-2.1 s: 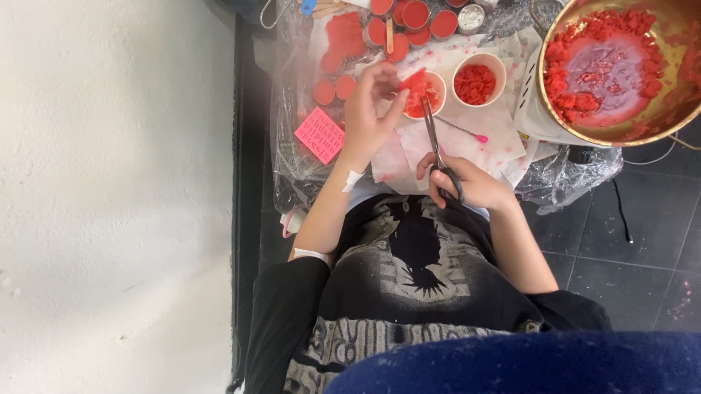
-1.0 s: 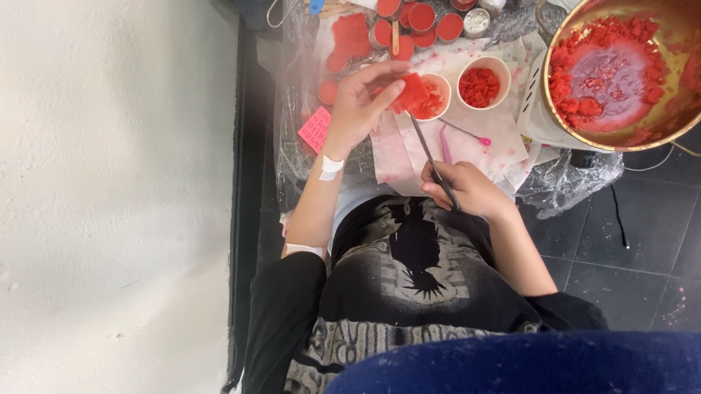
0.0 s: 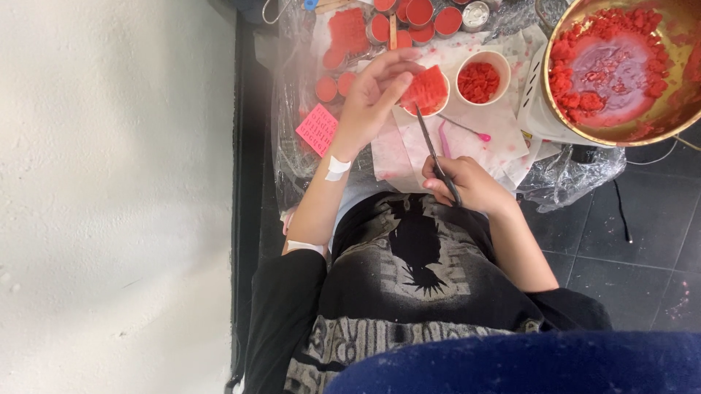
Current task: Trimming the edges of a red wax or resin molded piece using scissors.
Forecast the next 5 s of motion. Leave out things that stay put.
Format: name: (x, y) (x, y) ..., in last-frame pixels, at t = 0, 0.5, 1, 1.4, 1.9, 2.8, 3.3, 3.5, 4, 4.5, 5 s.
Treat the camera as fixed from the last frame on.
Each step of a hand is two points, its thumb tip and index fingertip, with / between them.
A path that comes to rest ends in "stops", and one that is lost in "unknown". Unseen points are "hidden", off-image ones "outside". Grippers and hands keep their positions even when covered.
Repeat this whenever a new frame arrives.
black-handled scissors: (435, 161) (434, 157) (435, 158) (438, 162) (440, 162) (439, 160) (437, 161) (433, 161) (414, 167) (414, 169) (409, 172)
red molded wax piece: (425, 89) (415, 90) (414, 99) (410, 111) (407, 107) (406, 117) (397, 119) (395, 123) (388, 123) stops
left hand: (409, 82)/(415, 56) (411, 115)/(396, 89) (405, 111)/(409, 92) (405, 116)/(414, 102) (402, 108)/(409, 97) (405, 109)/(411, 95) (402, 110)/(405, 100) (400, 113)/(404, 102) (373, 93)/(375, 84) (467, 82)/(471, 66) (393, 115)/(390, 96)
right hand: (421, 183)/(436, 185) (419, 180)/(432, 180) (425, 186)/(441, 183) (433, 192)/(445, 190) (437, 191)/(446, 191) (437, 188)/(446, 190) (431, 189)/(444, 189) (423, 186)/(438, 186) (407, 191)/(419, 190) (404, 190)/(417, 189) (399, 194)/(415, 189)

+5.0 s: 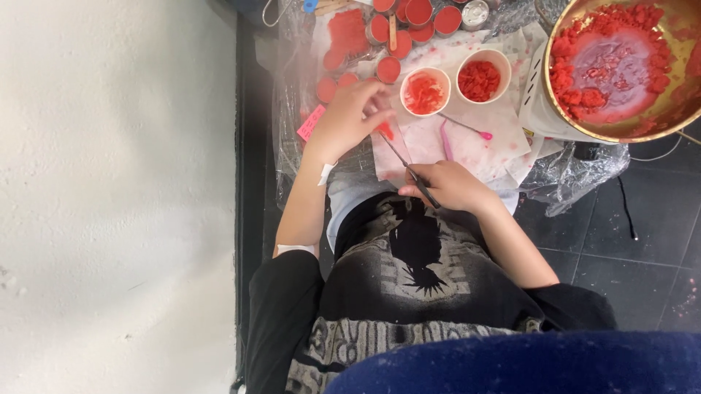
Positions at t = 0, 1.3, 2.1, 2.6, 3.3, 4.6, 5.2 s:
black-handled scissors: (410, 171) (486, 102) (481, 88) (436, 122) (417, 141) (408, 148) (410, 147)
red molded wax piece: (386, 129) (398, 111) (384, 99) (383, 98) (379, 97) (366, 69) (392, 66)
left hand: (394, 113)/(390, 94) (403, 117)/(397, 98) (394, 103)/(388, 85) (398, 102)/(383, 83) (394, 98)/(382, 86) (379, 86)/(370, 58) (384, 79)/(388, 55)
right hand: (401, 193)/(416, 187) (425, 125)/(442, 108) (436, 93)/(459, 90) (427, 168)/(418, 148) (416, 176)/(413, 168) (402, 179)/(415, 175) (403, 179)/(419, 175)

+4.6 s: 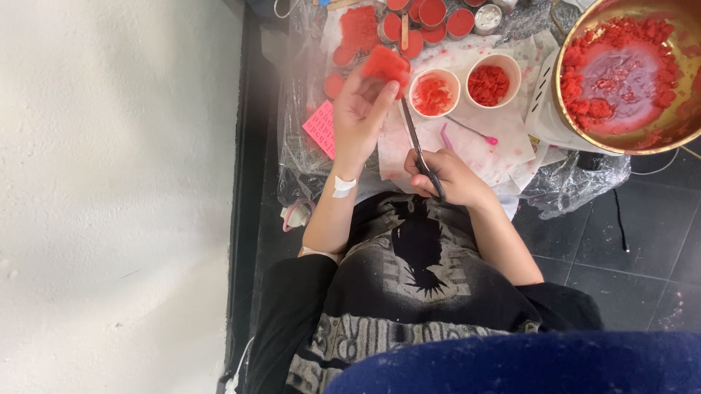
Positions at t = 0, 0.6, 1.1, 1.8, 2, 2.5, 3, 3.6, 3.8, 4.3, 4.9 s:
black-handled scissors: (417, 150) (419, 149) (422, 154) (432, 148) (432, 148) (416, 159) (409, 159) (411, 153) (409, 158) (399, 161) (395, 157)
red molded wax piece: (387, 69) (413, 67) (423, 91) (437, 87) (433, 86) (390, 104) (390, 104) (390, 104) (390, 104) hidden hidden
left hand: (393, 87)/(385, 58) (398, 79)/(403, 56) (412, 89)/(418, 77) (408, 91)/(408, 83) (407, 94)/(406, 91) (384, 109)/(385, 104) (427, 70)/(422, 55) (443, 46)/(448, 37) (402, 27)/(415, 23) (423, 42)/(425, 32) (416, 40)/(429, 35)
right hand: (410, 181)/(423, 178) (411, 181)/(426, 178) (421, 185)/(434, 183) (424, 174)/(439, 178) (424, 178)/(439, 177) (407, 183)/(421, 182) (396, 175)/(409, 177) (400, 174)/(410, 175) (393, 185)/(410, 170) (392, 185)/(402, 175) (390, 183)/(404, 168)

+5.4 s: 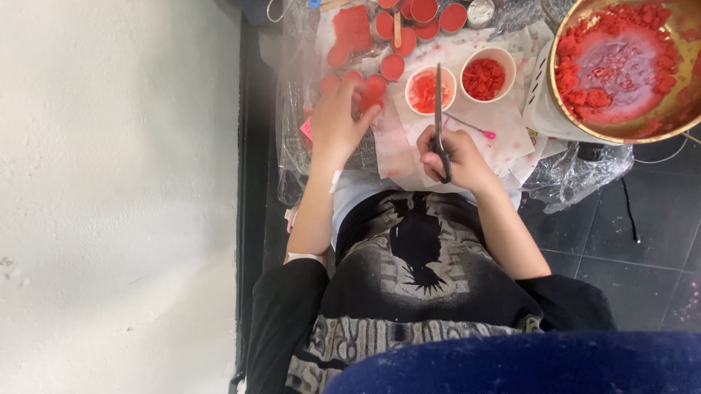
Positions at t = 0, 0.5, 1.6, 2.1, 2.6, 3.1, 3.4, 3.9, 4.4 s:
black-handled scissors: (438, 129) (435, 125) (464, 102) (480, 89) (479, 85) (436, 123) (422, 134) (426, 138) (426, 143)
red molded wax piece: (370, 97) (380, 106) (400, 107) (406, 101) (410, 100) (403, 76) (396, 76) (394, 76) (389, 74)
left hand: (377, 107)/(361, 89) (386, 114)/(377, 100) (408, 118)/(394, 80) (409, 103)/(409, 85) (419, 99)/(422, 90) (412, 84)/(404, 54) (409, 82)/(401, 58) (407, 83)/(398, 60) (403, 87)/(398, 46)
right hand: (422, 159)/(428, 157) (417, 149)/(417, 150) (424, 123)/(427, 120) (440, 99)/(449, 100) (441, 101)/(442, 100) (421, 150)/(421, 148) (416, 164)/(414, 164) (424, 168)/(420, 169) (419, 173)/(427, 174)

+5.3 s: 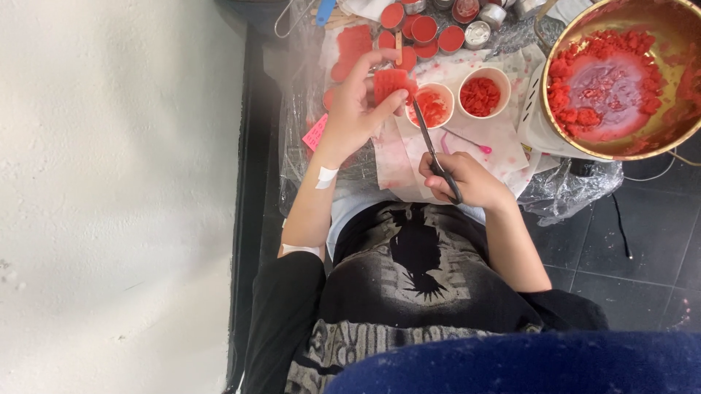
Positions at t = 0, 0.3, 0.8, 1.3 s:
red molded wax piece: (393, 88) (392, 89) (403, 89) (426, 75)
left hand: (403, 94)/(396, 54) (398, 103)/(402, 63) (400, 93)/(410, 55) (411, 103)/(399, 94)

